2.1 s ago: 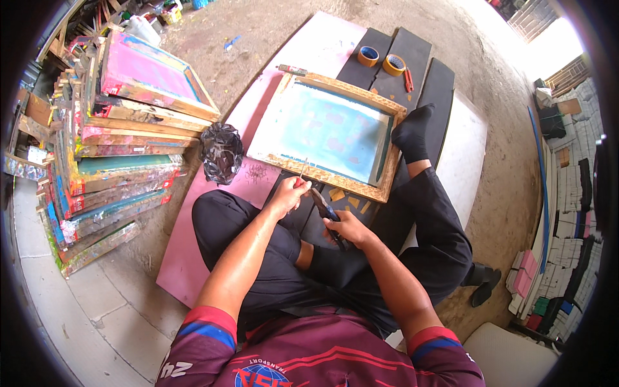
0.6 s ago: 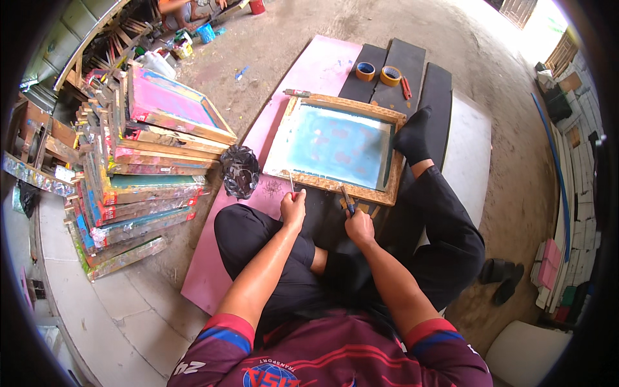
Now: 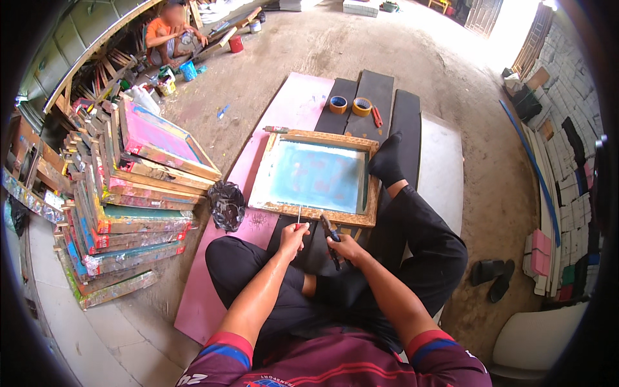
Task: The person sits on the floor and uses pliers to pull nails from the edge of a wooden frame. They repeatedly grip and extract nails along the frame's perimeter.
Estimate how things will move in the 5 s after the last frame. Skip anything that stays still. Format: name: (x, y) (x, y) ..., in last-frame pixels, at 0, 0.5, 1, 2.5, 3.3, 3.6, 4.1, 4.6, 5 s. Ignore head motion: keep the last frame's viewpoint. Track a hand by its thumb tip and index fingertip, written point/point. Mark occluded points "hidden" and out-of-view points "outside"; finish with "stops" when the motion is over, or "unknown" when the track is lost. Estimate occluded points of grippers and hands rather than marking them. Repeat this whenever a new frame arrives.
dark-handled pliers: (332, 235) (300, 236) (277, 235) (347, 237) (342, 237) (342, 237) (337, 236) (312, 240) (335, 238)
red-handled screwdriver: (298, 223) (273, 214) (245, 215) (293, 211) (297, 215) (300, 216) (299, 216) (285, 215) (262, 219)
left hand: (307, 223)/(308, 228) (282, 215)/(281, 220) (260, 212)/(259, 221) (303, 212)/(298, 220) (307, 214)/(301, 220) (309, 215)/(302, 221) (309, 215)/(303, 221) (295, 215)/(294, 219) (273, 220)/(266, 227)
right hand: (326, 240)/(329, 246) (296, 242)/(300, 248) (274, 241)/(285, 249) (344, 239)/(346, 246) (338, 241)/(344, 248) (339, 243)/(346, 248) (333, 242)/(339, 244) (306, 246)/(308, 254) (330, 239)/(329, 245)

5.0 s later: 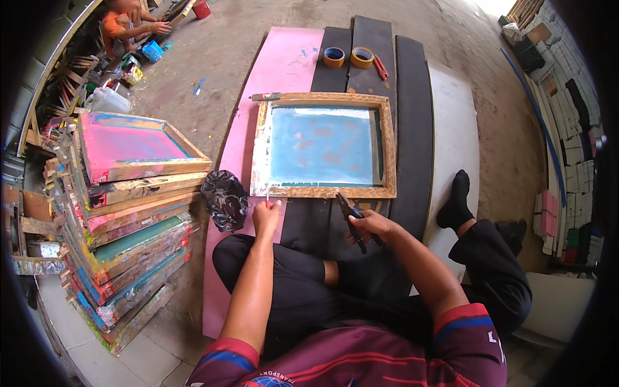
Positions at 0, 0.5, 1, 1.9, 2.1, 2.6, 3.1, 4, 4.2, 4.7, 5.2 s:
dark-handled pliers: (353, 215) (358, 210) (357, 209) (330, 214) (329, 213) (359, 209) (371, 201) (361, 203) (359, 203) (355, 206) (353, 210)
red-handled screwdriver: (268, 202) (274, 201) (291, 198) (297, 195) (293, 195) (263, 202) (340, 182) (256, 212) (281, 204) (307, 198) (307, 190)
left hand: (280, 201)/(274, 210) (285, 194)/(279, 208) (301, 195)/(293, 205) (310, 194)/(309, 199) (305, 195)/(304, 198) (273, 194)/(277, 202) (346, 182)/(339, 184) (264, 196)/(266, 207) (292, 195)/(291, 204) (319, 193)/(316, 200) (319, 187)/(317, 194)
right hand: (349, 217)/(347, 222) (356, 211)/(353, 218) (354, 214)/(359, 217) (328, 224)/(335, 226) (324, 224)/(332, 227) (352, 215)/(358, 220) (366, 204)/(371, 213) (356, 208)/(363, 216) (353, 208)/(360, 216) (347, 211)/(351, 217) (344, 216)/(346, 220)

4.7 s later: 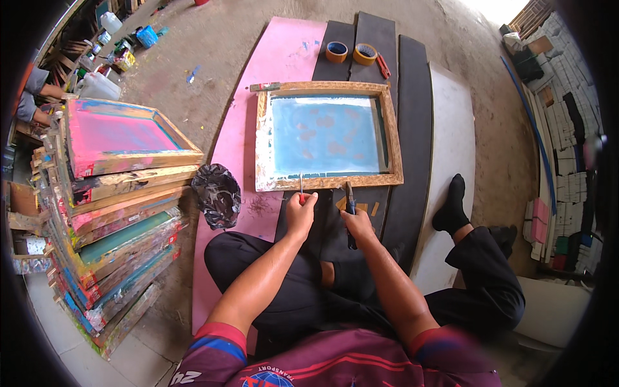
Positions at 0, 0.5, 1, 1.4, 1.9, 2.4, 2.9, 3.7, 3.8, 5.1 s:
dark-handled pliers: (350, 206) (349, 210) (358, 210) (362, 199) (361, 198) (356, 203) (335, 213) (359, 204) (360, 203) (323, 203)
red-handled screwdriver: (302, 196) (302, 188) (303, 187) (304, 187) (307, 189) (316, 191) (302, 187) (262, 195) (263, 194) (290, 196)
left hand: (316, 192)/(312, 199) (315, 185)/(313, 192) (316, 185)/(315, 191) (317, 184)/(315, 190) (319, 187)/(318, 191) (329, 191)/(328, 192) (313, 185)/(313, 189) (268, 188)/(275, 195) (269, 187)/(276, 194) (302, 190)/(305, 194)
right hand: (342, 211)/(345, 216) (340, 216)/(341, 220) (352, 217)/(356, 217) (364, 208)/(370, 205) (365, 206)/(374, 205) (354, 211)/(362, 208) (329, 219)/(333, 224) (353, 206)/(362, 216) (353, 205)/(362, 215) (320, 213)/(332, 212)

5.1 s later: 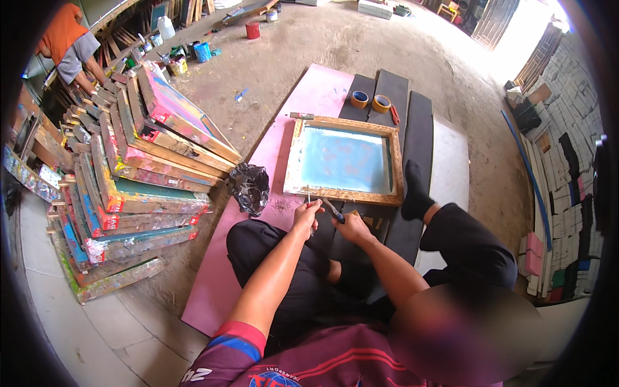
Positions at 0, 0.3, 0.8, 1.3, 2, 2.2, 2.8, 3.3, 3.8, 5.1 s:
dark-handled pliers: (336, 214) (331, 214) (332, 221) (357, 212) (369, 213) (368, 210) (369, 209) (367, 210) (353, 224) (373, 209)
red-handled screwdriver: (309, 203) (305, 200) (302, 203) (278, 211) (315, 217) (318, 216) (320, 216) (319, 216) (322, 214) (278, 211)
left hand: (320, 199)/(321, 204) (314, 196)/(317, 199) (313, 199)/(313, 205) (291, 202)/(288, 211) (326, 217)/(322, 221) (328, 216)/(325, 220) (330, 215)/(326, 220) (329, 216)/(326, 220) (333, 210)/(334, 212) (285, 202)/(288, 210)
right hand: (333, 220)/(342, 224) (327, 221)/(337, 227) (327, 226)/(332, 233) (354, 221)/(355, 221) (373, 225)/(374, 216) (376, 220)/(375, 212) (369, 212)/(379, 212) (366, 215)/(376, 216) (352, 232)/(355, 234) (370, 214)/(376, 222)

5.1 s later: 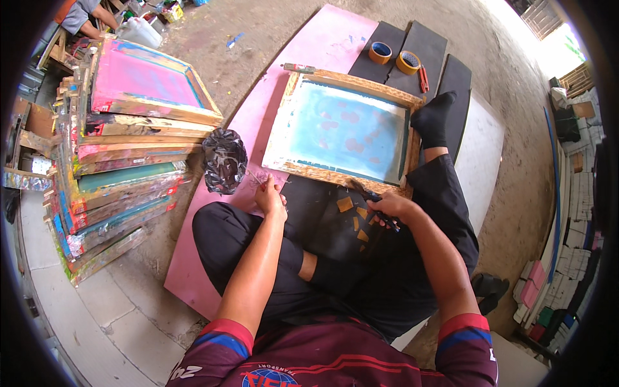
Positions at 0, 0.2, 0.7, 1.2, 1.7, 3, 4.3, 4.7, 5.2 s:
dark-handled pliers: (373, 198) (367, 201) (344, 212) (360, 204) (365, 200) (342, 217) (360, 202) (302, 202) (274, 200)
red-handled screwdriver: (261, 184) (265, 184) (307, 191) (266, 188) (252, 188) (292, 188) (264, 179) (260, 174) (245, 171)
left hand: (269, 174)/(272, 183) (273, 174)/(276, 183) (322, 189)/(324, 191) (278, 176)/(279, 182) (259, 175)/(262, 182) (305, 184)/(304, 191) (276, 170)/(277, 179) (273, 173)/(276, 177) (256, 170)/(258, 175)
right hand: (368, 204)/(374, 214) (363, 207)/(372, 218) (343, 220)/(351, 224) (359, 208)/(358, 215) (366, 196)/(357, 208) (337, 225)/(343, 231) (355, 209)/(361, 214) (296, 207)/(302, 216) (271, 206)/(276, 212)

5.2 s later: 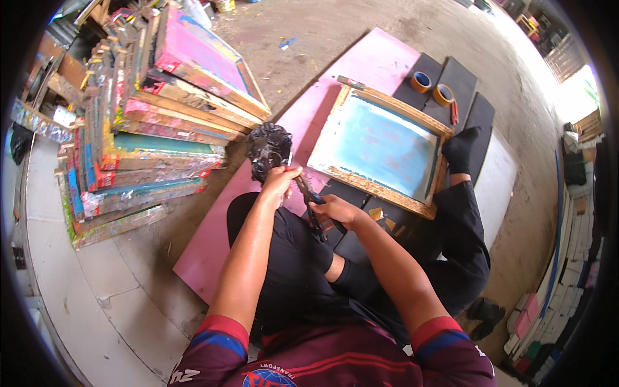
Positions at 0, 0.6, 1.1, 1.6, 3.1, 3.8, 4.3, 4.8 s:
dark-handled pliers: (312, 199) (368, 217) (376, 218) (375, 216) (357, 220) (377, 216) stops
red-handled screwdriver: (288, 167) (288, 166) (328, 188) (334, 189) (333, 188) (293, 179) (300, 178) (299, 178)
left hand: (300, 168)/(300, 174) (303, 162)/(299, 171) (341, 188)/(335, 198) (346, 189)/(340, 198) (345, 188)/(341, 193) (300, 165)/(302, 182) (307, 166)/(309, 183) (307, 169)/(310, 181)
right hand: (310, 204)/(311, 212) (361, 222)/(363, 229) (369, 219)/(368, 228) (366, 217)/(366, 222) (354, 222)/(350, 231) (370, 215)/(368, 223) (370, 214)/(368, 223) (375, 215)/(365, 220)

